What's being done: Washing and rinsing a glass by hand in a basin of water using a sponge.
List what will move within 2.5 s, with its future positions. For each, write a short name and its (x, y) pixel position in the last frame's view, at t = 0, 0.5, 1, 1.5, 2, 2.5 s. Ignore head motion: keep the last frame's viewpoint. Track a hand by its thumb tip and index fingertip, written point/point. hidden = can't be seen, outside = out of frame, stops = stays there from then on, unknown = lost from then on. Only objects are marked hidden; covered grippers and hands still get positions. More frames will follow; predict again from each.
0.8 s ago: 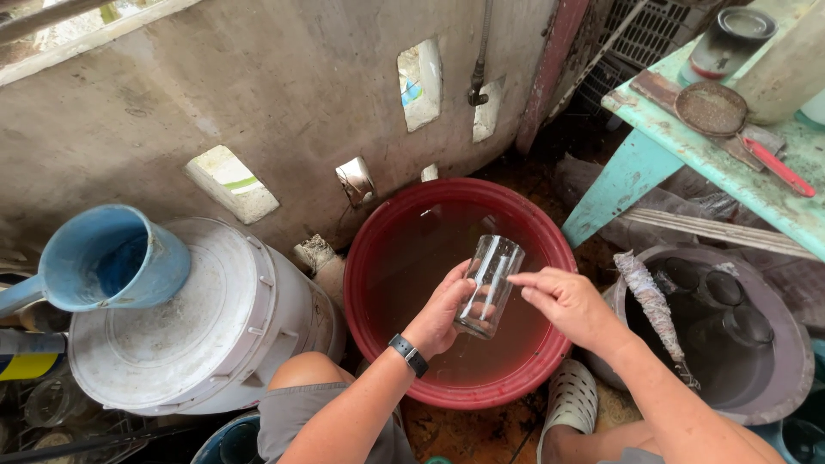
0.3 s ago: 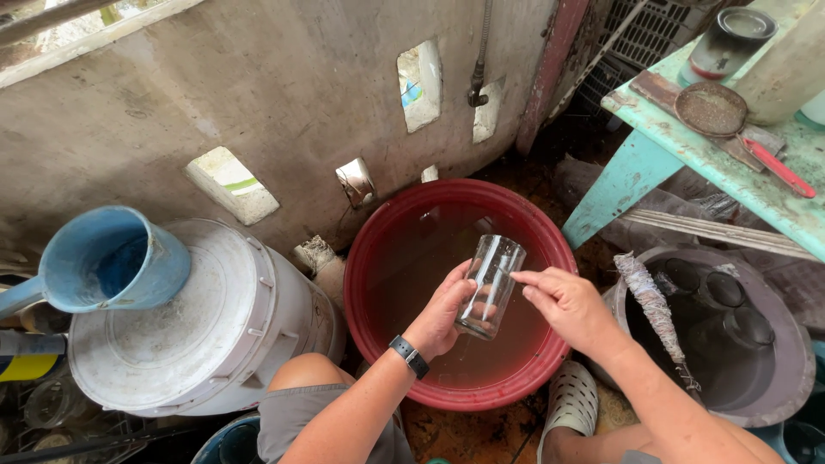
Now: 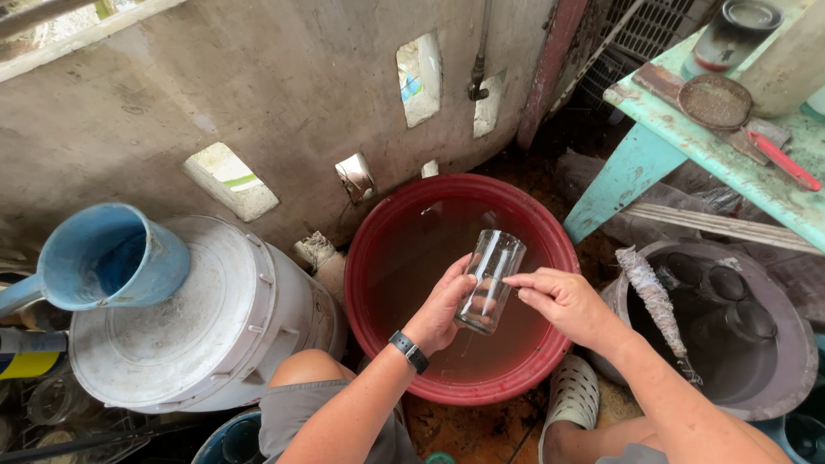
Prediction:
right hand: (521, 293)/(505, 282) (528, 295)/(512, 283) (521, 299)/(504, 289) (507, 311)/(490, 302) (534, 268)/(521, 255) (515, 305)/(499, 292)

